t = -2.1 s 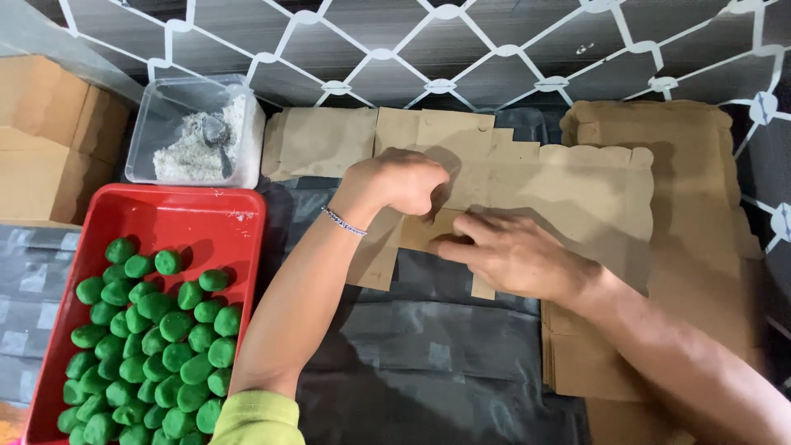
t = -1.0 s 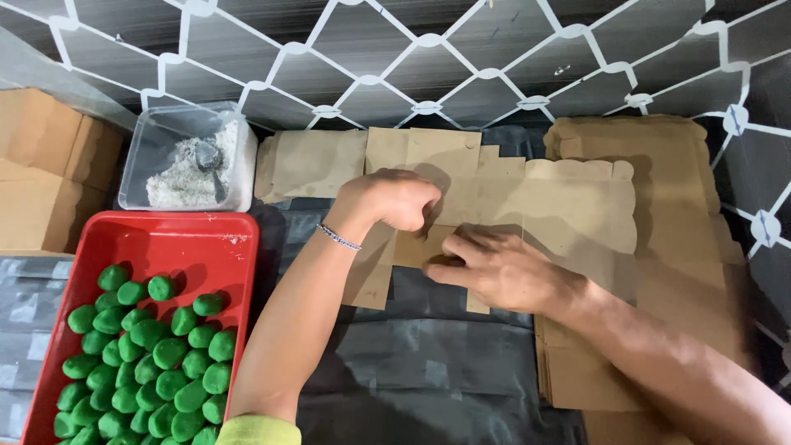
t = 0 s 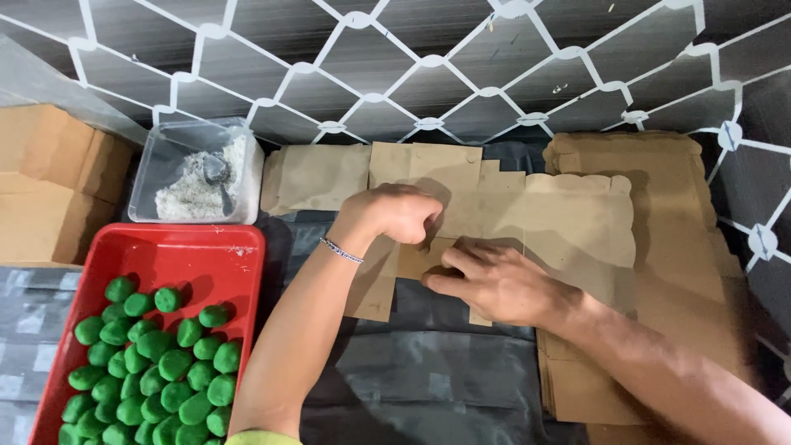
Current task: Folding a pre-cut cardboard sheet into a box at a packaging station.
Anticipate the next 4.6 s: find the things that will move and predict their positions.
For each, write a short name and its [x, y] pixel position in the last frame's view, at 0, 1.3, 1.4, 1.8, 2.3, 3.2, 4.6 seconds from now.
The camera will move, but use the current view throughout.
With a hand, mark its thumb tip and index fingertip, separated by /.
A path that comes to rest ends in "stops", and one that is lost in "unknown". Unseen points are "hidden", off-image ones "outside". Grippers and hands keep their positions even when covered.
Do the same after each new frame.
right hand: [454, 276]/[433, 283] [429, 270]/[417, 280] [427, 271]/[415, 280] [431, 267]/[416, 280] [429, 269]/[418, 279] [433, 268]/[422, 279] [447, 267]/[417, 272]

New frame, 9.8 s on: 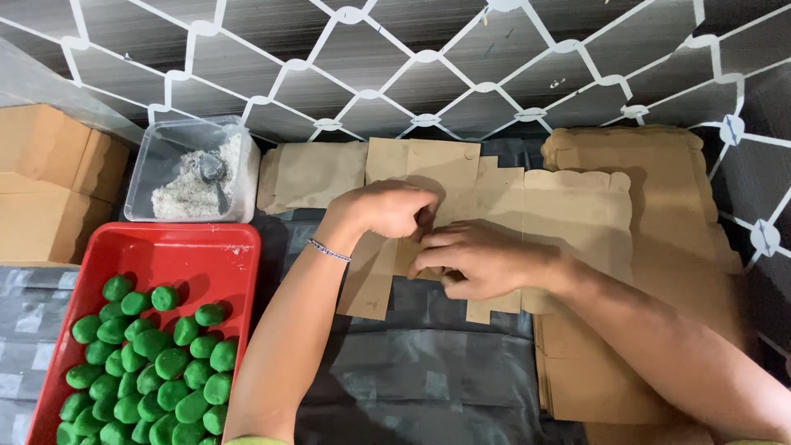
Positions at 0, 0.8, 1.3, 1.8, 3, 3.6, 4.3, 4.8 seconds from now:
right hand: [444, 273]/[424, 275] [440, 267]/[412, 266] [430, 279]/[413, 271] [421, 283]/[418, 276] [443, 270]/[414, 278] [445, 278]/[421, 276] [438, 273]/[421, 271] [420, 293]/[427, 275]

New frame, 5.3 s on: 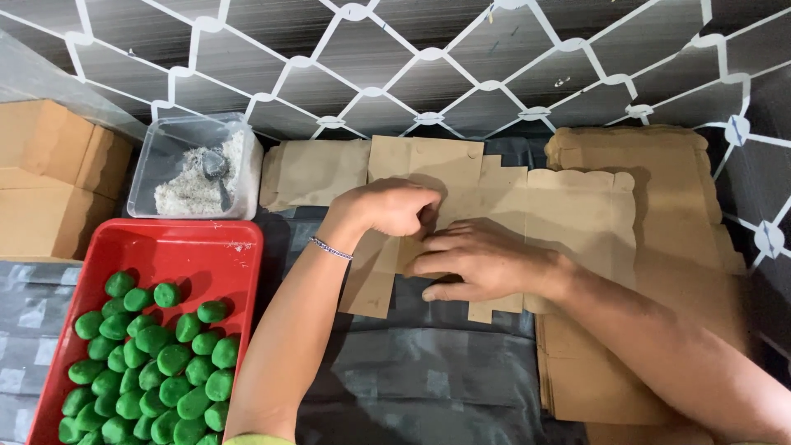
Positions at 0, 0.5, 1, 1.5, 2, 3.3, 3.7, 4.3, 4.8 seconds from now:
left hand: [413, 230]/[414, 227] [414, 230]/[413, 228] [415, 221]/[418, 227] [416, 222]/[415, 226] [418, 208]/[425, 217] [420, 218]/[427, 218] stops
right hand: [422, 298]/[415, 276] [426, 294]/[417, 277] [420, 292]/[417, 277] [421, 294]/[408, 278] [425, 286]/[429, 278] [426, 286]/[434, 273] [428, 288]/[433, 277] [427, 287]/[429, 277] [422, 289]/[418, 276]

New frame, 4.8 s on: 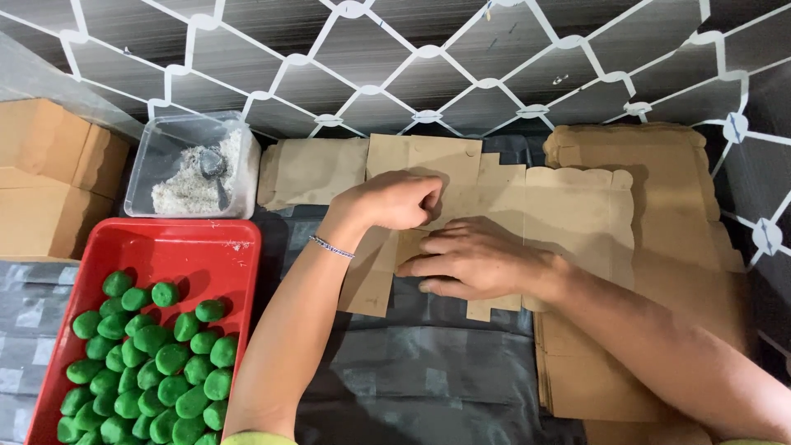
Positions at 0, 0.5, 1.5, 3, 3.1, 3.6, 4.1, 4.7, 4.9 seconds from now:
left hand: [423, 217]/[426, 213] [428, 209]/[447, 161] stops
right hand: [420, 287]/[416, 274] [424, 284]/[428, 276] [423, 286]/[419, 274] [424, 283]/[422, 276] [430, 270]/[423, 269] [450, 274]/[405, 265] [464, 273]/[405, 267] [441, 275]/[425, 273] [438, 279]/[448, 270]

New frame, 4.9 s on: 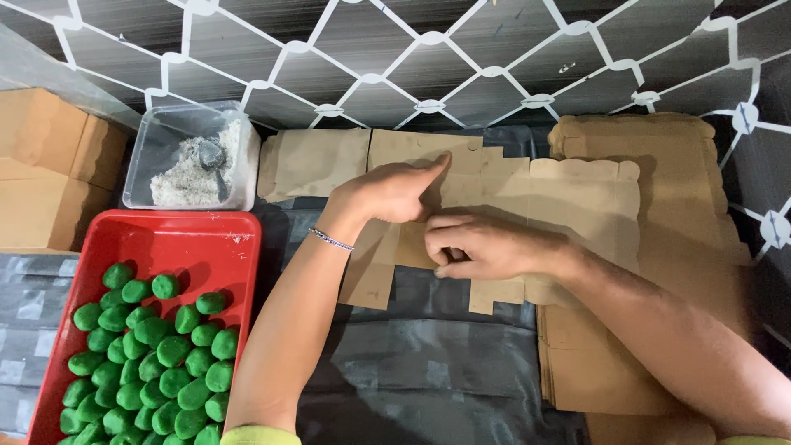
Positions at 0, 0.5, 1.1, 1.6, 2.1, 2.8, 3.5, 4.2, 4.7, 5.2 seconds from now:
left hand: [426, 205]/[447, 151] [431, 211]/[452, 156] [424, 205]/[447, 153] [419, 202]/[450, 150] [420, 203]/[449, 152] [429, 205]/[449, 151] [427, 205]/[447, 154] [411, 212]/[437, 161] [419, 217]/[438, 161] [421, 184]/[422, 151]
right hand: [439, 272]/[450, 263] [436, 273]/[435, 271] [421, 279]/[405, 264] [443, 258]/[424, 267] [458, 270]/[418, 266] [460, 269]/[421, 269] [452, 260]/[410, 255] [441, 268]/[415, 260] [439, 283]/[424, 241] [456, 280]/[446, 253]

